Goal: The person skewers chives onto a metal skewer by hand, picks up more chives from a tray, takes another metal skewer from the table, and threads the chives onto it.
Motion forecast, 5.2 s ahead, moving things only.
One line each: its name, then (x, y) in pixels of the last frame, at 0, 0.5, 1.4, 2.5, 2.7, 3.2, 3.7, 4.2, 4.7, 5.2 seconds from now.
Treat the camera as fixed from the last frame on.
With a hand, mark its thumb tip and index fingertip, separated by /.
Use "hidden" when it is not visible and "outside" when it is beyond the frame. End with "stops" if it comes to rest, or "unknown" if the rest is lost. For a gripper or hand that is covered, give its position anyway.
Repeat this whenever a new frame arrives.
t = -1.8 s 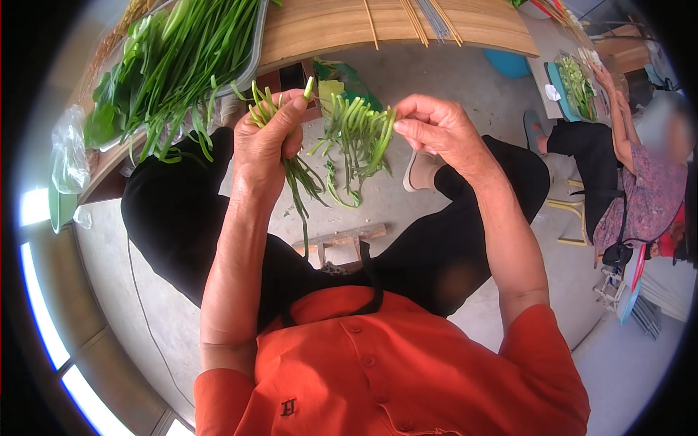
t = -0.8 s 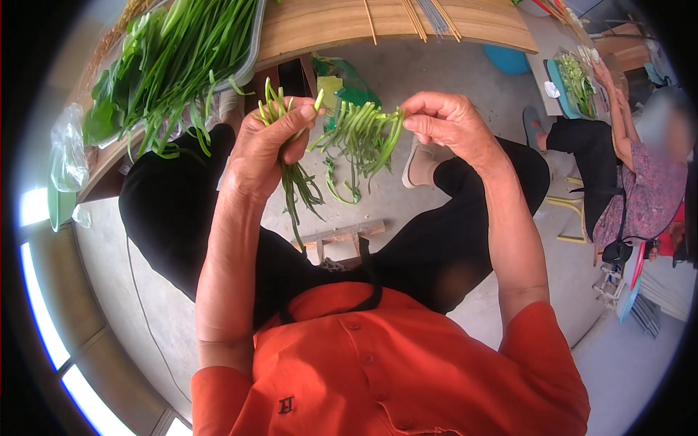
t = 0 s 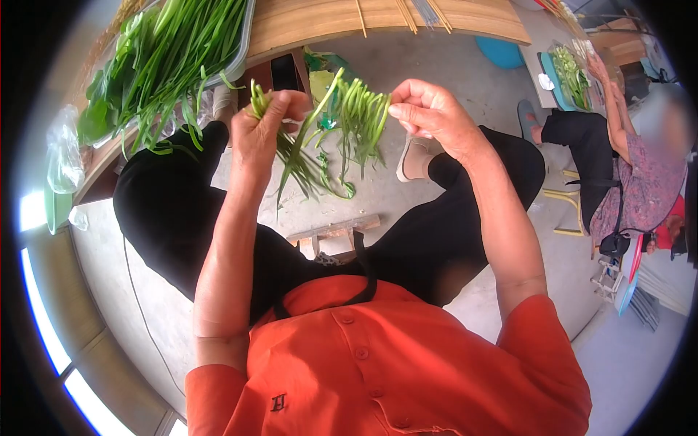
bunch of loose chives: (281, 140) (321, 155) (314, 138) (286, 140) (286, 141) stops
skewer full of chives: (360, 111) (355, 93) (355, 82) (351, 122) (351, 121) (354, 121) (353, 122) stops
left hand: (289, 92)/(302, 98) (343, 117)/(349, 105) (348, 125)/(353, 125) (298, 91)/(301, 87) (299, 91)/(301, 87) (299, 93)/(302, 90) (300, 94)/(303, 91) (301, 97)/(302, 92) (304, 99)/(306, 96) (314, 111)/(312, 106)
right hand: (392, 110)/(392, 111) (378, 113)/(374, 121) (380, 111)/(377, 114) (391, 132)/(381, 125) stops

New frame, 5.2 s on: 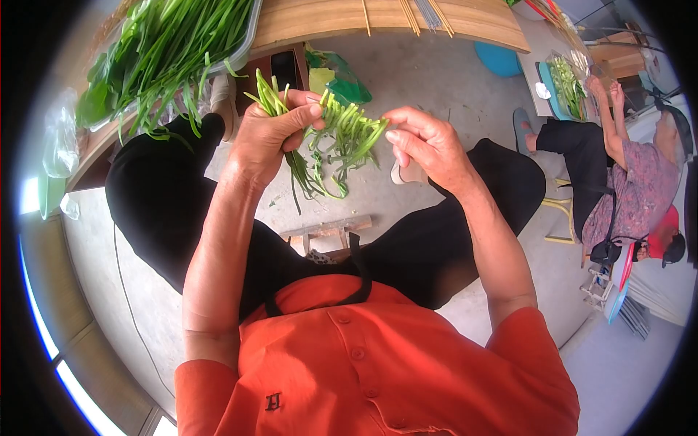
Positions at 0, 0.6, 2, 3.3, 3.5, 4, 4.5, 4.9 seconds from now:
bunch of loose chives: (287, 142) (273, 96) (220, 155) (207, 159) (199, 141) (182, 77) (191, 74) (219, 66)
skewer full of chives: (351, 128) (348, 87) hidden outside stops
left hand: (316, 108)/(314, 104) (321, 58)/(319, 58) (252, 156)/(264, 142) (238, 154)/(254, 142) (238, 133)/(265, 135) outside/(253, 5) outside/(254, 4) outside/(280, 6)
right hand: (392, 134)/(382, 130) (418, 109)/(409, 103) unknown

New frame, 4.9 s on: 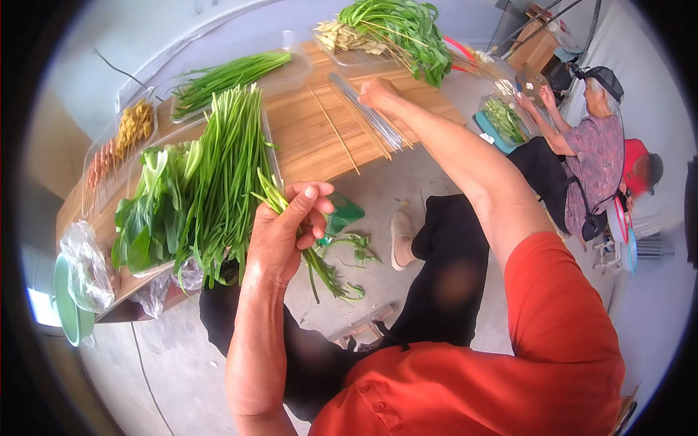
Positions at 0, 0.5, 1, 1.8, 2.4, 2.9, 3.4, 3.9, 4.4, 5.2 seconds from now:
bunch of loose chives: (302, 238) (305, 225) (321, 188) (329, 203) (328, 203) (304, 186) (314, 204) (290, 198) (280, 197) (300, 203)
thin metal skewer: (373, 111) (351, 102) (274, 116) (295, 126) (296, 134) (363, 134) (365, 131) (358, 154) (343, 167) (352, 161)
left hand: (311, 188)/(327, 190) (322, 165)/(332, 171) (344, 173)/(337, 183) (349, 172)/(353, 177) (340, 164)/(350, 176) (313, 156)/(324, 145) (339, 170)/(333, 170) (303, 155)/(300, 151) (283, 151)/(283, 149) (308, 160)/(307, 157)
right hand: (363, 98)/(365, 97) (361, 117)/(355, 118) (333, 159)/(333, 159) (354, 150)/(348, 153) (353, 156)/(347, 161) (365, 138)/(361, 143) (362, 149)/(358, 154) (359, 160)/(351, 169) (352, 175)/(345, 178) (357, 164)/(349, 159)

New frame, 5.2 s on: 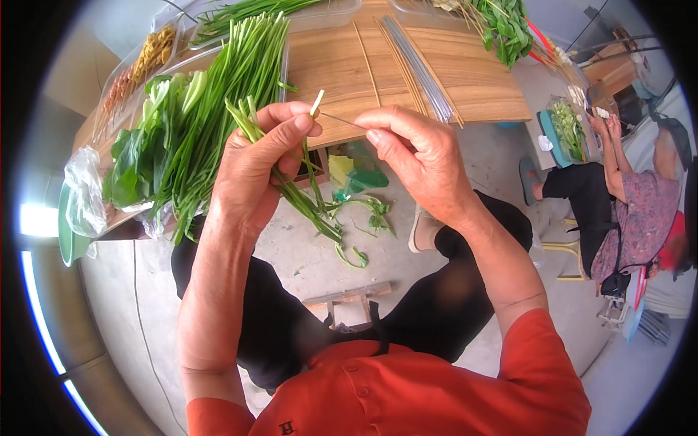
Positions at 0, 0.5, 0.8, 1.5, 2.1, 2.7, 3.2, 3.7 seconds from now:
bunch of loose chives: (281, 174) (283, 175) (283, 176) (284, 177) (284, 179) (294, 176) (331, 191) (307, 165)
thin metal skewer: (369, 130) (369, 130) (368, 131) (368, 133) (366, 134) (376, 135) (390, 132) (417, 119)
left hand: (302, 117)/(307, 112) (306, 117)/(310, 114) (305, 117)/(311, 115) (307, 119)/(311, 116) (311, 120)/(314, 120) (335, 133)/(332, 135) (376, 172)/(374, 179) (337, 134)/(349, 137)
right hand: (376, 136)/(366, 125) (375, 137)/(365, 126) (374, 138)/(364, 128) (374, 138)/(363, 129) (371, 138)/(361, 131) (364, 133)/(363, 136) (361, 139)/(358, 142) (389, 125)/(381, 125)

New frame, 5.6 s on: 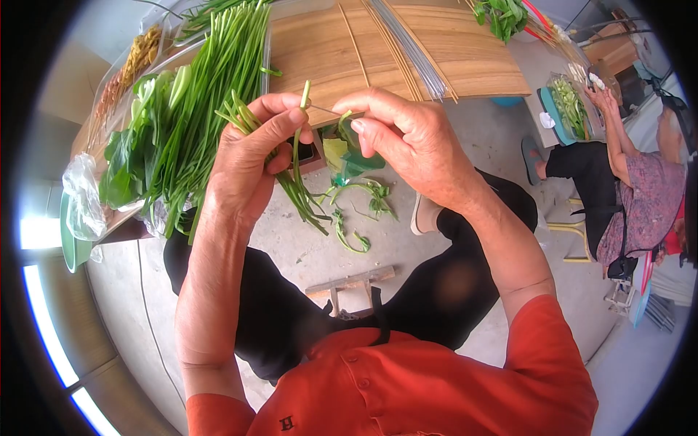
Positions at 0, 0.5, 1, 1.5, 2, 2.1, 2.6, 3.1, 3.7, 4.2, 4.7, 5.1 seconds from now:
bunch of loose chives: (277, 166) (276, 160) (274, 159) (275, 161) (276, 151) (275, 153) (317, 184) (311, 173) (265, 135) (296, 181) (311, 186) (315, 185)
thin metal skewer: hidden (355, 114) (355, 116) (354, 118) (357, 114) (371, 98) (357, 115) (376, 99) (401, 86) (391, 97) (380, 108) (358, 120)
left hand: (298, 105)/(300, 102) (296, 108)/(298, 104) (301, 109)/(300, 107) (305, 112)/(305, 111) (330, 122)/(326, 121) (327, 120)/(324, 123) (365, 156)/(367, 171) (332, 115)/(353, 134) (304, 102)/(310, 100) (348, 154)/(345, 146) (360, 153)/(361, 164) (367, 162)/(364, 172)

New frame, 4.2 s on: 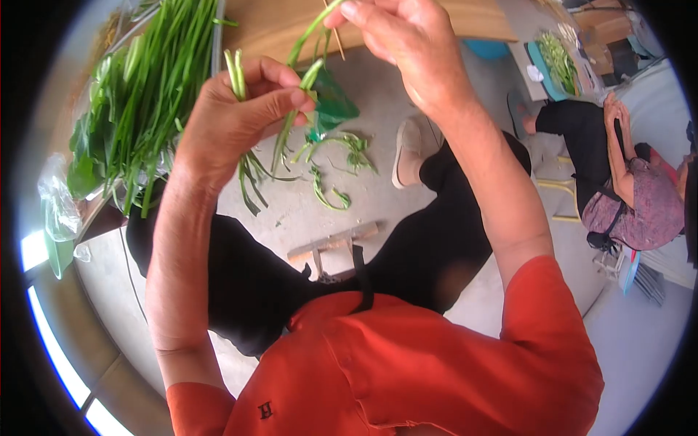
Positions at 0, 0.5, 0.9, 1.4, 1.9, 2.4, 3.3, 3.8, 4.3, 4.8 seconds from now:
bunch of loose chives: (242, 131) (260, 136) (266, 134) (251, 123) (215, 111) (216, 109) (220, 108) (217, 108) (220, 109) (222, 111)
thin metal skewer: (347, 20) (333, 33) (309, 51) (331, 25) (302, 44) (306, 46) (309, 47) (306, 49) (307, 50) hidden
left hand: (300, 93)/(299, 86) (315, 91)/(320, 105) (324, 101)/(325, 115) (281, 60)/(304, 71) (228, 38)/(248, 33) (232, 35)/(246, 32) (237, 37)/(250, 36) (238, 42)/(251, 37) (240, 44)/(250, 39) (247, 50)/(254, 47)
right hand: (348, 3)/outside (311, 50)/(299, 14) (285, 69)/(277, 33) (311, 41)/(301, 10) (311, 50)/(297, 48) (309, 51)/(295, 46) (310, 52)/(294, 48) stops

